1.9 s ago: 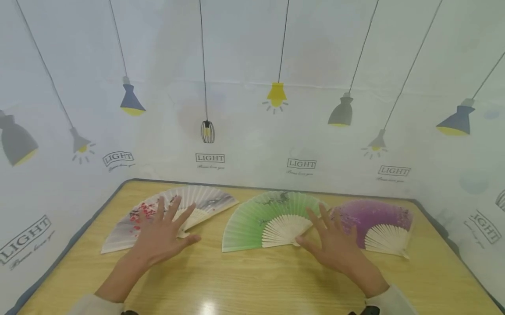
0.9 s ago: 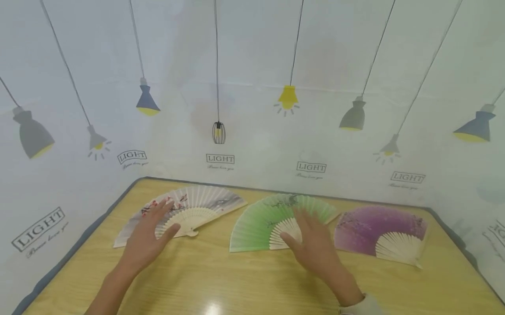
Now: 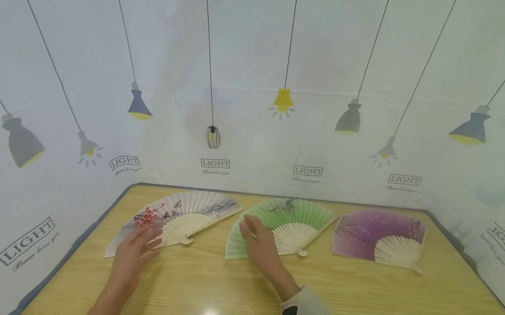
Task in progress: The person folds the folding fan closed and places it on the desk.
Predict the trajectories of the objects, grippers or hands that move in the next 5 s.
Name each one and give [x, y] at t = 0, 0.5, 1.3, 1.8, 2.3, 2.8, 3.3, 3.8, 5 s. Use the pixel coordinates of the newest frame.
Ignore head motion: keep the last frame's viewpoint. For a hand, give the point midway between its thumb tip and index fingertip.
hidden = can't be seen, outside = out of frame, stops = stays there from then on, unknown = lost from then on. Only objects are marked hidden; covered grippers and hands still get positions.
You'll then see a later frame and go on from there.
white folding fan with red blossoms: [176, 214] [176, 214] [176, 214] [177, 214] [184, 209] [192, 201] [203, 198] [206, 199] [205, 205]
left hand: [161, 223] [162, 231] [161, 236] [165, 237] [168, 240] [161, 221] [169, 214] stops
right hand: [244, 216] [232, 218] [220, 216] [214, 215] [216, 214] [226, 210] [239, 212] stops

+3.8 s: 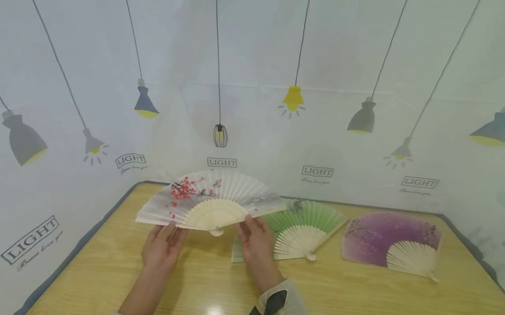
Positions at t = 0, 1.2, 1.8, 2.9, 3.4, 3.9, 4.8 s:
white folding fan with red blossoms: [212, 200] [212, 206] [213, 210] [211, 214] [210, 216] [209, 218] [209, 221]
left hand: [175, 216] [177, 214] [181, 214] [184, 213] [186, 213] [188, 213] [191, 214]
right hand: [249, 212] [247, 212] [246, 212] [242, 214] [239, 214] [237, 214] [232, 216]

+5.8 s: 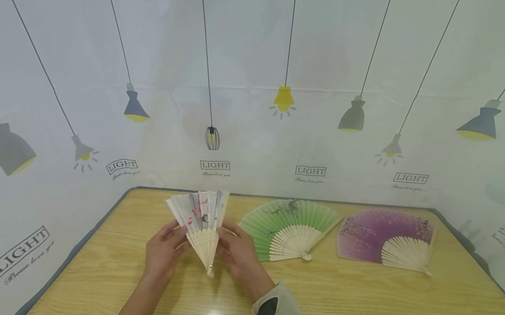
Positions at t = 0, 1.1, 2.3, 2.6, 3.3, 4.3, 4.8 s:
left hand: [189, 220] [193, 222] [197, 223] [197, 223] [199, 226] stops
right hand: [222, 221] [218, 223] [214, 225] [213, 226] [212, 228] [209, 228] [207, 229]

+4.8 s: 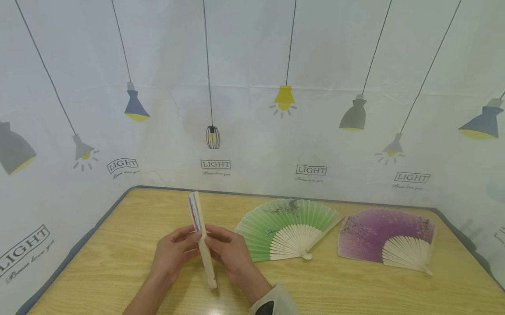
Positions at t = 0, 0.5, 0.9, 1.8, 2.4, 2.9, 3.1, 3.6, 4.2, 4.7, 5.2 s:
white folding fan with red blossoms: [202, 238] [198, 236] [189, 235] [172, 239] [171, 242] [166, 241] [165, 241] [160, 240] stops
left hand: [203, 225] [196, 223] [189, 220] [176, 226] [175, 229] [170, 229] [168, 227] [163, 224] [165, 219] [199, 220] [238, 243]
right hand: [207, 228] [205, 228] [199, 227] [181, 231] [180, 234] [176, 234] [175, 235] [173, 232] [192, 230] [249, 229] [314, 240]

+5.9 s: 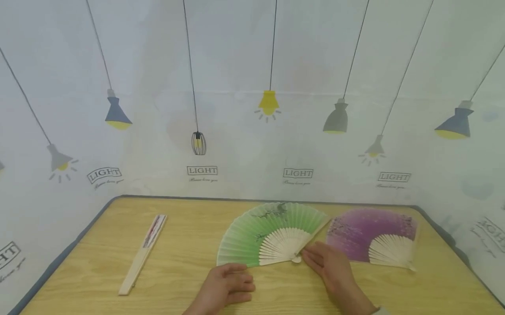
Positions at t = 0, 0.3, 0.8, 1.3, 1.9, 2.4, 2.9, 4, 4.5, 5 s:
green folding fan: [276, 230] [276, 230] [274, 224] [270, 220] [268, 221] [264, 221] [262, 225] [259, 232] [256, 236] [255, 239]
left hand: [247, 266] [248, 268] [245, 266] [239, 242] [233, 238] [232, 237] [230, 235] [234, 232] stops
right hand: [310, 240] [307, 237] [299, 236] [294, 237] [293, 240] [289, 239] [285, 240] [277, 242] [273, 242] [270, 243]

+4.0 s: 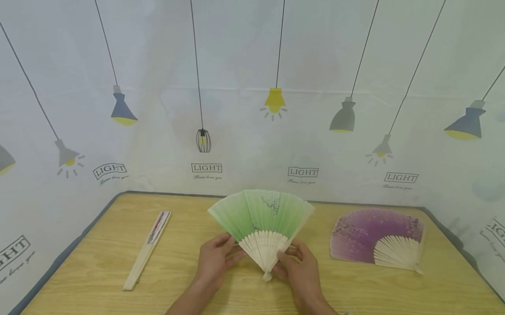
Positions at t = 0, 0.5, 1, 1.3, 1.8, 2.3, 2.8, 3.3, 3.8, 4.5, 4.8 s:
green folding fan: [263, 231] [260, 235] [259, 237] [258, 239] [257, 242] [255, 244] [254, 246] stops
left hand: [238, 230] [240, 231] [241, 232] [241, 232] [243, 232] [244, 233] [245, 234] [245, 235] [246, 236] stops
right hand: [281, 241] [277, 241] [274, 242] [273, 243] [270, 244] [266, 245] [263, 247] [259, 250] stops

